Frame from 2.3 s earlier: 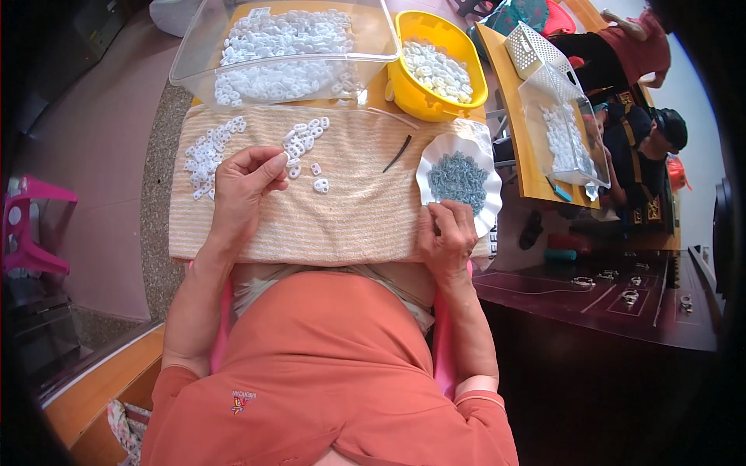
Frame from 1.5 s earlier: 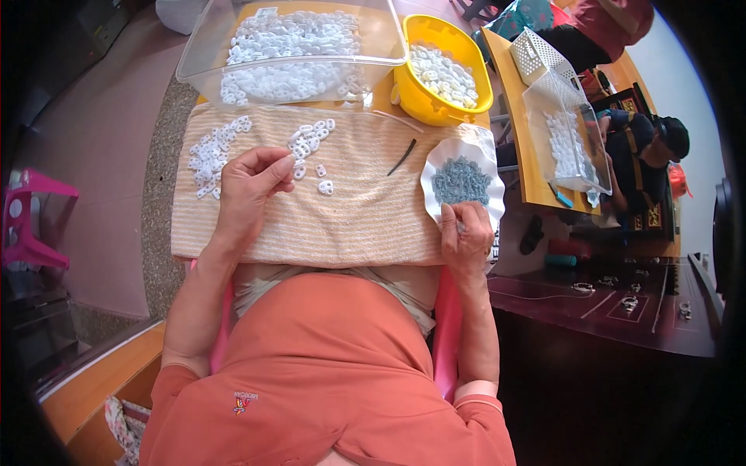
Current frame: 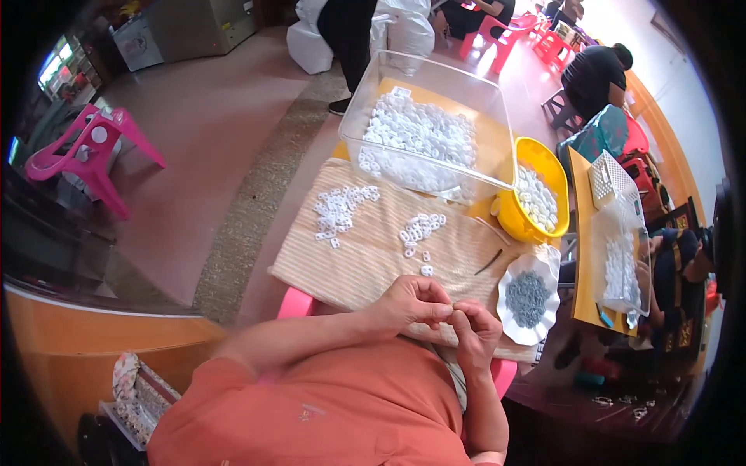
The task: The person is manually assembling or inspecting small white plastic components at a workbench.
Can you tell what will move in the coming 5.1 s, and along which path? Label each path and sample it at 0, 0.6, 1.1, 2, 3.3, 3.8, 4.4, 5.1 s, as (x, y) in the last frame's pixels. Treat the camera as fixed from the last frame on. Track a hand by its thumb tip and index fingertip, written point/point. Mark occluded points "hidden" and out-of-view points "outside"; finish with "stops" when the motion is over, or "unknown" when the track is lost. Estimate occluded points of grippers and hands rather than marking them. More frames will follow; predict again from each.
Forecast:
right hand: (455, 314)/(453, 309) (452, 310)/(445, 316) (448, 313)/(442, 312) (518, 299)/(520, 292) (457, 305)/(452, 302) stops

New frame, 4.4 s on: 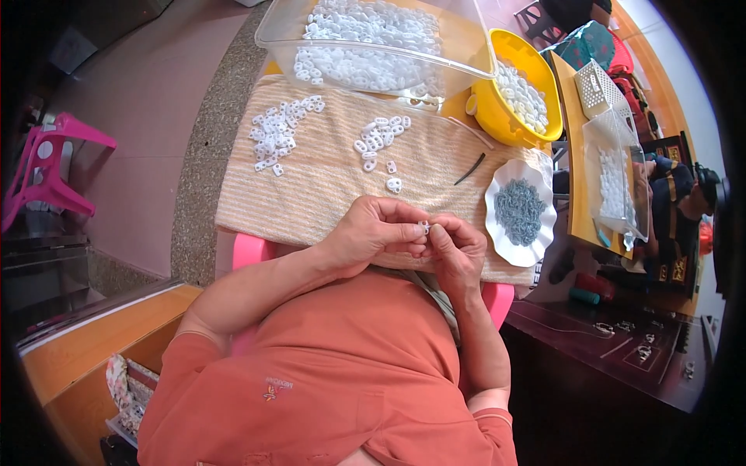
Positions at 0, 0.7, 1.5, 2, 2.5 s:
small white plastic insert: (423, 228) (422, 228) (409, 202) (372, 153) (379, 160)
left hand: (418, 227)/(428, 219) (417, 226)/(425, 219) (401, 203)/(408, 194) (364, 154)/(370, 145) (370, 164)/(378, 153)
right hand: (437, 226)/(429, 221) (434, 227)/(428, 221) (430, 216)/(426, 207) (413, 196)/(411, 181) (402, 195)/(406, 186)

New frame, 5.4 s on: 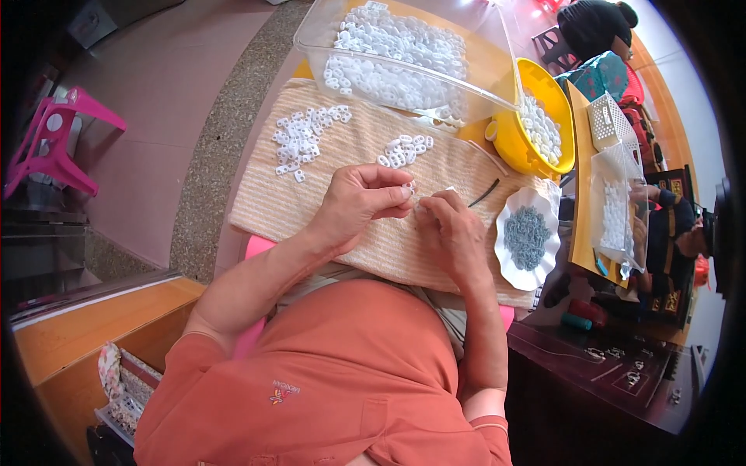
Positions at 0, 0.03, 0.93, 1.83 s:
small white plastic insert: (410, 188) (410, 188) (416, 202) (418, 216)
left hand: (404, 191)/(408, 181) (404, 190)/(408, 181) (412, 204)/(416, 196) (415, 218)/(421, 210)

